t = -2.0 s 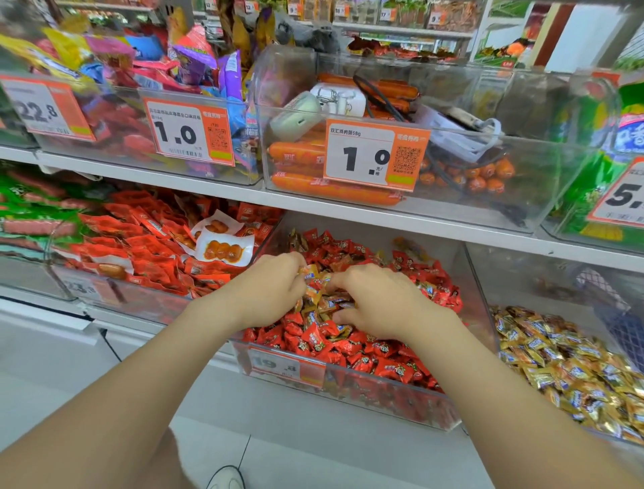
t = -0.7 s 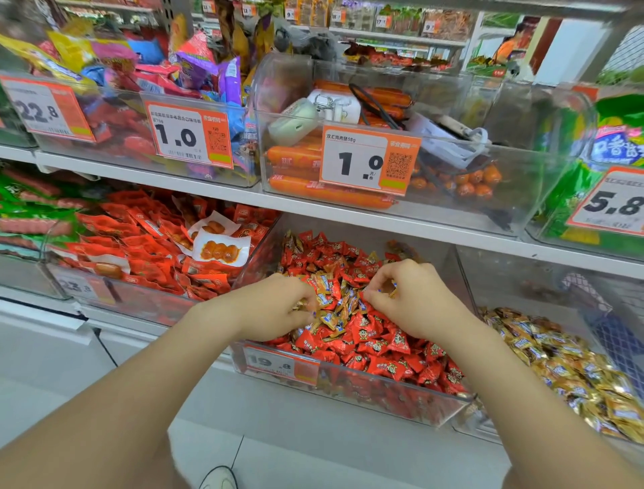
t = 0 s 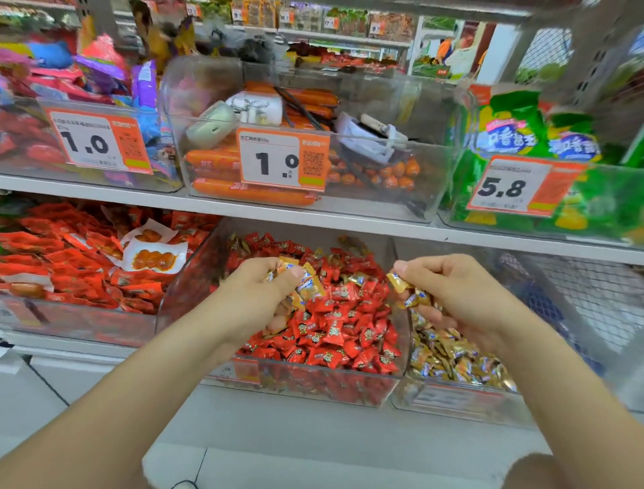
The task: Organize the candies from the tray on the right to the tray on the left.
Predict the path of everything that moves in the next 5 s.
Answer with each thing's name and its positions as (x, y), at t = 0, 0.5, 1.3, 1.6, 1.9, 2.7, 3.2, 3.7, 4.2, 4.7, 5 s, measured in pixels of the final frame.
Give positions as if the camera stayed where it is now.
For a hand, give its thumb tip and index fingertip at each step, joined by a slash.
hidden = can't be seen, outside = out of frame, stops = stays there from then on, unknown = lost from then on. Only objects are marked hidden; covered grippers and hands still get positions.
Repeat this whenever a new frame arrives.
handful of gold-wrapped candies: (299, 282) (483, 309) hidden hidden hidden hidden hidden hidden hidden hidden hidden
handful of gold-wrapped candies: hidden hidden hidden hidden hidden (309, 266) (321, 267) (318, 270) (315, 272) (313, 274) (327, 281)
handful of gold-wrapped candies: hidden hidden hidden hidden hidden (264, 295) (256, 275) hidden hidden hidden hidden
left hand: (299, 269)/(299, 288) (487, 302)/(475, 310) (273, 300)/(295, 297) (285, 337)/(272, 304) (276, 331)/(279, 307) (260, 277)/(272, 287) (266, 283)/(273, 276) (239, 271)/(246, 280) (276, 294)/(244, 286) (292, 309)/(293, 290) (292, 302)/(286, 294)
right hand: (394, 266)/(395, 286) (547, 351)/(492, 327) (352, 308)/(327, 308) (295, 307)/(281, 299) (313, 317)/(278, 300) (316, 257)/(303, 259) (306, 276)/(297, 264) (315, 263)/(290, 270) (298, 313)/(296, 282) (309, 279)/(311, 274) (328, 271)/(323, 277)

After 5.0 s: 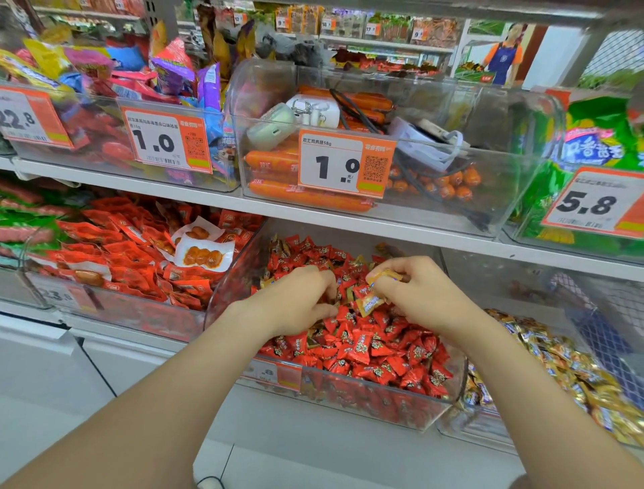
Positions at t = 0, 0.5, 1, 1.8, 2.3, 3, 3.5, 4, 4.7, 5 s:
handful of gold-wrapped candies: (374, 291) (382, 291) hidden hidden (358, 294) (364, 275) (342, 283) (344, 271) (326, 318) (331, 301)
left hand: (335, 309)/(328, 300) (330, 320)/(333, 298) (317, 278)/(306, 283) (303, 303)/(303, 293) (311, 291)/(294, 294) (296, 291)/(302, 275) (316, 286)/(316, 279) (287, 280)/(290, 281) (295, 330)/(283, 307) (301, 319)/(278, 312)
right hand: (376, 281)/(370, 286) (375, 296)/(371, 288) (388, 279)/(376, 300) (302, 324)/(323, 306) (325, 311)/(361, 310) (342, 265)/(350, 292) (325, 286)/(339, 289) (324, 273)/(346, 276) (303, 329)/(313, 313) (330, 302)/(329, 292)

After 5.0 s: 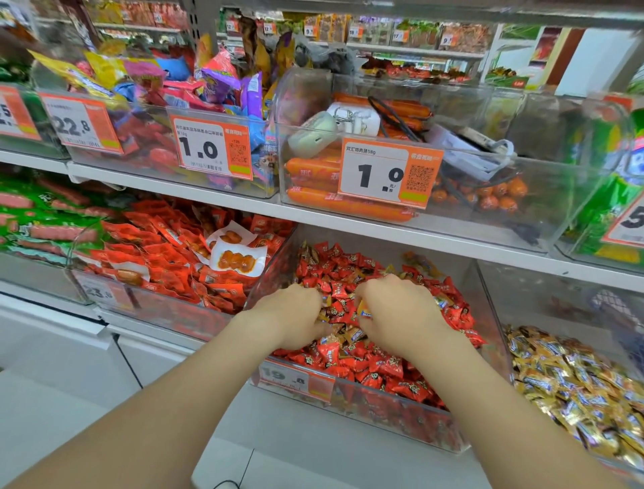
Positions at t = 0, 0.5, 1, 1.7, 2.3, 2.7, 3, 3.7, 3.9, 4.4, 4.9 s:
handful of gold-wrapped candies: (362, 311) (347, 338) (361, 299) (355, 298) hidden hidden hidden hidden hidden hidden hidden
handful of gold-wrapped candies: (318, 288) (318, 293) (311, 295) (301, 296) (513, 360) (585, 362) hidden hidden hidden hidden hidden
handful of gold-wrapped candies: hidden hidden hidden hidden hidden hidden hidden hidden hidden (341, 319) (376, 281)
handful of gold-wrapped candies: hidden hidden hidden hidden hidden hidden hidden hidden hidden (319, 310) (307, 306)
left hand: (332, 327)/(308, 319) (324, 303)/(319, 296) (310, 317)/(311, 315) (318, 301)/(318, 303) (557, 362)/(550, 373) (607, 374)/(577, 346) (593, 388)/(592, 364) (302, 309)/(313, 293) (309, 319)/(318, 305) (318, 313)/(325, 309) (318, 284)/(321, 290)
right hand: (361, 312)/(360, 301) (332, 359)/(341, 349) (332, 295)/(374, 315) (340, 302)/(344, 317) (552, 363)/(565, 339) (587, 394)/(581, 358) (624, 382)/(606, 366) (373, 304)/(349, 302) (333, 331)/(327, 321) (324, 332)/(329, 321) (375, 274)/(379, 271)

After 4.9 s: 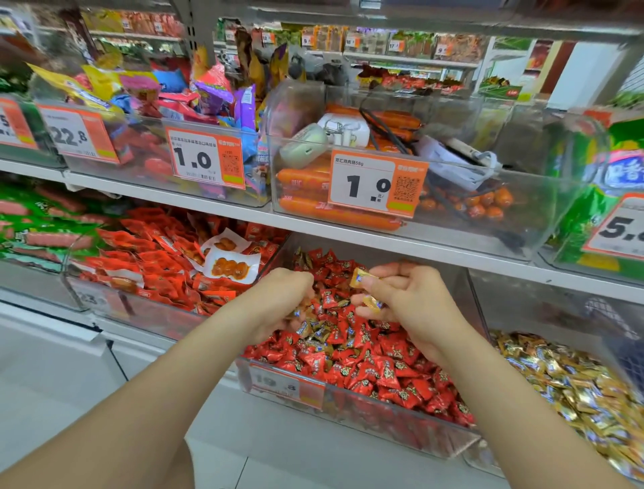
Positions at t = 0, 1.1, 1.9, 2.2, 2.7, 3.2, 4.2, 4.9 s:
handful of gold-wrapped candies: (366, 288) hidden hidden (367, 302) (430, 288) (505, 323) hidden (452, 303)
handful of gold-wrapped candies: (299, 313) hidden (318, 297) (338, 306) (362, 308) (371, 298) (387, 281) hidden
left hand: (310, 291)/(313, 297) (324, 341)/(316, 318) (319, 297)/(301, 306) (341, 295)/(327, 315) (371, 284)/(380, 308) (451, 308)/(425, 305) (401, 281)/(378, 301) (402, 288)/(388, 266)
right hand: (365, 282)/(370, 278) (381, 295)/(353, 302) (361, 291)/(353, 305) (369, 280)/(356, 285) (432, 270)/(431, 284) (505, 304)/(484, 304) (437, 297)/(432, 282) (425, 287)/(448, 316)

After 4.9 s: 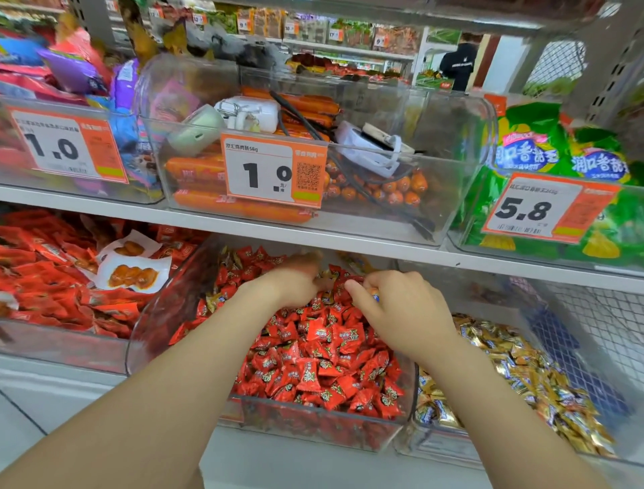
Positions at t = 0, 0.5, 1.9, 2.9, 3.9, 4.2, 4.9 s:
handful of gold-wrapped candies: (374, 293) (375, 303) (441, 331) hidden hidden hidden hidden
left hand: (333, 281)/(321, 258) (328, 284)/(312, 281) (321, 284)/(324, 300) (442, 342)/(444, 346) (240, 343)/(242, 322) (231, 326)/(251, 312) (220, 322)/(247, 322)
right hand: (347, 279)/(372, 307) (347, 291)/(371, 312) (426, 302)/(420, 322) (471, 341)/(456, 341) (265, 343)/(265, 328) (288, 321)/(274, 318) (302, 325)/(278, 319)

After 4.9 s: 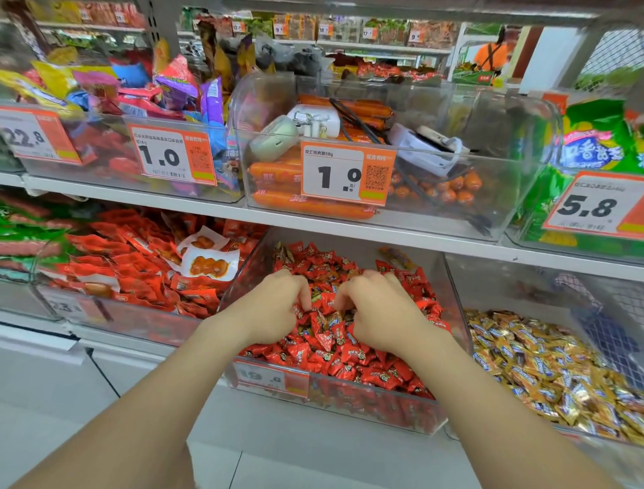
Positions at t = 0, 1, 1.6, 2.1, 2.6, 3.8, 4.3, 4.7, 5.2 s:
few gold-wrapped candies: hidden hidden (329, 313) (372, 278) (342, 301) (362, 292) (332, 312) (361, 295) (351, 293)
few gold-wrapped candies: hidden hidden hidden (309, 291) (314, 292) (302, 284) (302, 282) (313, 297) (299, 278)
left hand: (284, 309)/(307, 310) (289, 304)/(298, 310) (284, 289)/(308, 279) (306, 289)/(308, 287) (311, 303)/(321, 275) (290, 280)/(296, 304) (316, 278)/(310, 291) (320, 308)/(304, 304) (304, 277)/(301, 294)
right hand: (358, 314)/(335, 308) (344, 304)/(339, 324) (324, 318)/(331, 313) (349, 266)/(364, 287) (332, 305)/(343, 290) (357, 273)/(362, 298) (323, 318)/(332, 316) (366, 274)/(349, 288) (340, 294)/(356, 308)

